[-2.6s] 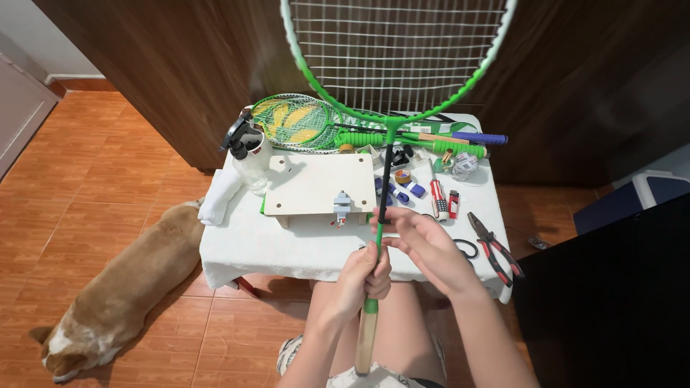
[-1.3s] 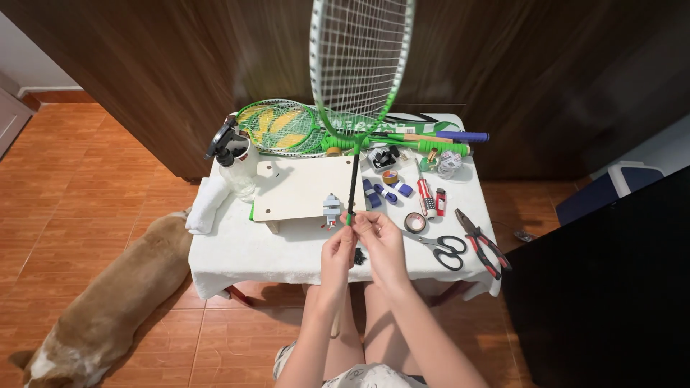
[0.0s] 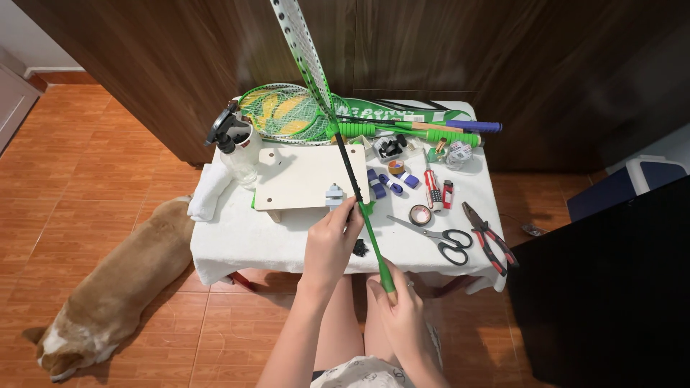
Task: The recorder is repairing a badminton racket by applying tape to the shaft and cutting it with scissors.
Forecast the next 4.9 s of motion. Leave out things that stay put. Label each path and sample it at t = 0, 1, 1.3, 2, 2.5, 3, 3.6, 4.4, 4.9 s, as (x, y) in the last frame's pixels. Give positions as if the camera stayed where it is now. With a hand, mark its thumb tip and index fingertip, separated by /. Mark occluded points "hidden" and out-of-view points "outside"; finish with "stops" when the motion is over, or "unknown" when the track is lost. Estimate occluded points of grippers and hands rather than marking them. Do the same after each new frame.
green and white badminton racket with bare wooden handle: (336, 129) (342, 114) (346, 112) (340, 118) (360, 123) (353, 118) (357, 115) (368, 116) (373, 115)
strip of black tape: (357, 195) (364, 199) (369, 198) (367, 202) (373, 205) (371, 203) (374, 202) (381, 201) (384, 203)
left hand: (358, 214)/(354, 198) (356, 205)/(369, 207) (366, 210)/(373, 201) (359, 206)/(368, 208) (372, 212)/(371, 208) (365, 208)/(370, 208) (372, 212)/(372, 204) (368, 208)/(376, 204) (367, 222)/(370, 200)
right hand: (371, 283)/(384, 261) (420, 291)/(379, 293) (415, 288)/(377, 283) (419, 291)/(385, 279) (403, 288)/(378, 275) (408, 289)/(385, 288) (393, 300)/(390, 269) (418, 286)/(391, 275) (420, 286)/(394, 274)

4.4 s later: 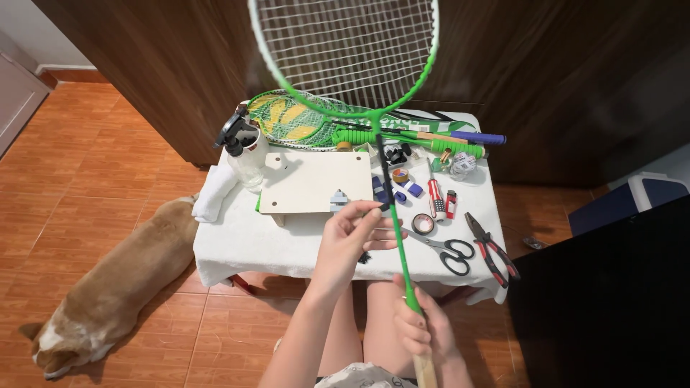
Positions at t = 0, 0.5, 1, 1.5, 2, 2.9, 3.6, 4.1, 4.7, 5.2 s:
green and white badminton racket with bare wooden handle: (376, 121) (381, 120) (373, 122) (373, 122) (373, 121) (368, 124) (351, 134) (367, 130) (368, 133) (360, 139)
strip of black tape: (387, 205) (391, 207) (386, 209) (387, 212) (391, 214) (387, 213) (373, 209) (379, 207) (380, 212) (376, 213)
left hand: (375, 211)/(383, 208) (374, 225)/(377, 203) (364, 225)/(371, 206) (366, 222)/(368, 207) (372, 231)/(378, 218) (382, 227)/(375, 199) (367, 213)/(369, 211) (371, 210)/(375, 209) (379, 218)/(381, 216) (369, 213)/(375, 216)
right hand: (421, 291)/(395, 279) (423, 290)/(397, 277) (423, 293)/(395, 282) (422, 295)/(394, 284) (424, 294)/(396, 283) (425, 299)/(394, 289) (404, 289)/(394, 270) (423, 292)/(389, 278) (402, 296)/(386, 277) (415, 299)/(384, 291)

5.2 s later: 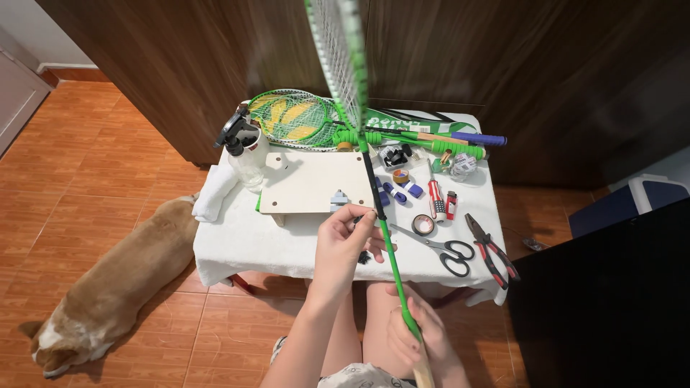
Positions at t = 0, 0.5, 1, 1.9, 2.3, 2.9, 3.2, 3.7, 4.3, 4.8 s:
green and white badminton racket with bare wooden handle: (362, 140) (370, 137) (378, 134) (369, 144) (368, 145) (356, 150) (365, 146) (355, 150) (387, 141) (381, 146)
strip of black tape: (377, 213) (385, 215) (390, 218) (386, 224) (387, 222) (379, 227) (384, 225) (374, 217) (394, 217) (391, 222)
left hand: (371, 214)/(377, 217) (380, 226)/(385, 211) (376, 229)/(379, 195) (381, 236)/(372, 227) (380, 238)/(379, 211) (387, 237)/(372, 239) (384, 242)/(381, 218) (373, 226)/(370, 220) (379, 222)/(390, 218) (388, 229)/(374, 229)
right hand: (416, 300)/(385, 292) (413, 295)/(402, 273) (421, 296)/(409, 274) (416, 304)/(407, 284) (416, 306)/(405, 287) (412, 310)/(404, 289) (414, 306)/(404, 284) (400, 290)/(388, 276) (424, 294)/(400, 283) (419, 297)/(399, 288)

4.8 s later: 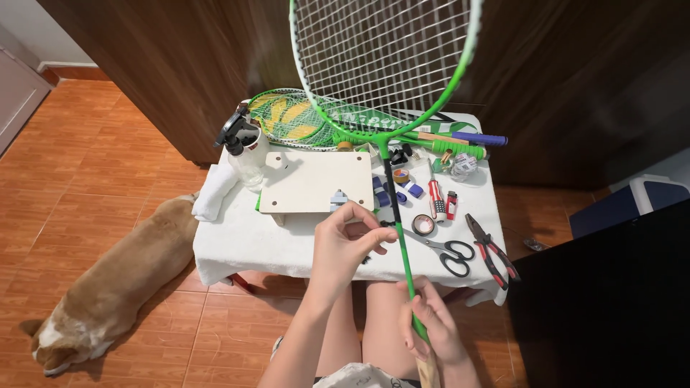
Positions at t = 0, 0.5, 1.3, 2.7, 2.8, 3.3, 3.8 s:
green and white badminton racket with bare wooden handle: (383, 145) (378, 148) (371, 151) (383, 146) (382, 147) (380, 147) (371, 153)
left hand: (389, 229)/(375, 229) (385, 225)/(388, 219) (383, 224)/(383, 222) (388, 231)/(384, 210) (389, 232)/(387, 212) (389, 228)/(393, 218) (376, 212)/(383, 215)
right hand: (420, 297)/(400, 288) (414, 296)/(397, 285) (408, 288)/(392, 275) (423, 295)/(394, 292) (423, 297)/(392, 293) (399, 297)/(409, 273) (413, 299)/(389, 280)

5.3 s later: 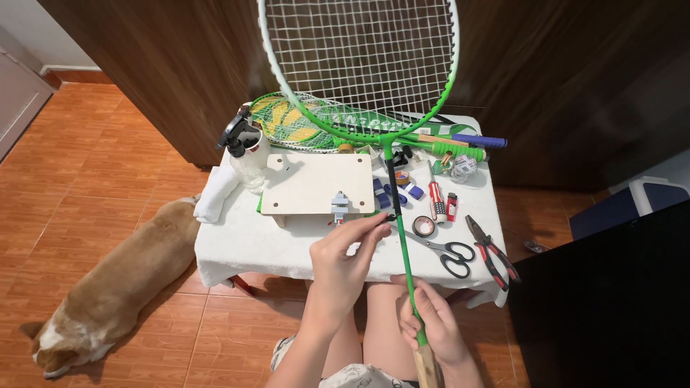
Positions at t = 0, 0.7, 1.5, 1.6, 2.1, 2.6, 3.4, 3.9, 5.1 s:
green and white badminton racket with bare wooden handle: (387, 145) (377, 150) (372, 151) (367, 155) (353, 158) (376, 154) (376, 156) (382, 154) (363, 168)
strip of black tape: (394, 216) (384, 221) (385, 218) (382, 219) (373, 223) (386, 219) (389, 218) (389, 224) (379, 221)
left hand: (382, 228)/(382, 210) (372, 228)/(361, 233) (382, 229)/(380, 212) (378, 229)/(375, 215) (370, 224)/(372, 224) (372, 222)/(380, 219) (388, 237)/(371, 243) (375, 234)/(378, 210) (377, 227)/(376, 228)
right hand: (419, 291)/(394, 280) (416, 295)/(389, 283) (408, 293)/(390, 276) (406, 295)/(387, 279) (413, 302)/(382, 299) (408, 297)/(397, 276) (408, 296)/(395, 279) (408, 295)/(393, 277) (402, 284)/(402, 267)

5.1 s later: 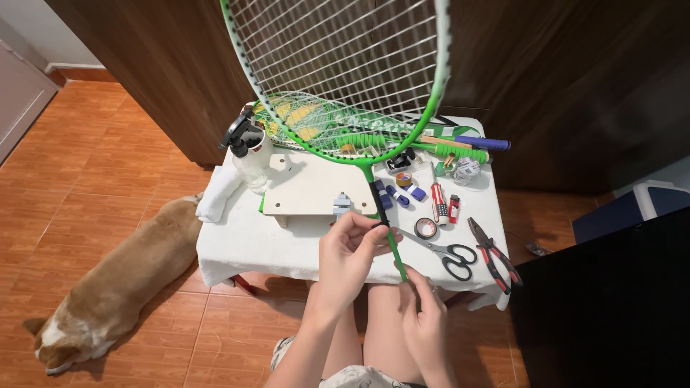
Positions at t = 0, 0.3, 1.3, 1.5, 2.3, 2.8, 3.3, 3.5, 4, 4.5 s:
green and white badminton racket with bare wooden handle: (367, 169) (364, 163) (392, 152) (394, 152) (390, 155) (403, 161) (383, 167) (380, 167) (396, 164) (380, 169)
strip of black tape: (383, 222) (375, 216) (396, 216) (400, 215) (395, 217) (402, 220) (389, 220) (386, 220) (401, 220) (383, 223)
left hand: (380, 228)/(380, 229) (372, 215)/(369, 219) (383, 223)/(391, 211) (390, 226)/(398, 213) (390, 227)/(392, 216) (395, 230)/(399, 215) (381, 222)/(385, 218) (379, 220)/(384, 218) (396, 232)/(398, 217) (386, 223)/(385, 225)
right hand: (404, 286)/(405, 268) (399, 286)/(385, 270) (423, 283)/(395, 268) (424, 284)/(397, 268) (419, 289)/(394, 272) (411, 287)/(392, 275) (413, 285)/(395, 266) (412, 285)/(391, 267) (410, 285)/(406, 260) (405, 288)/(388, 267)

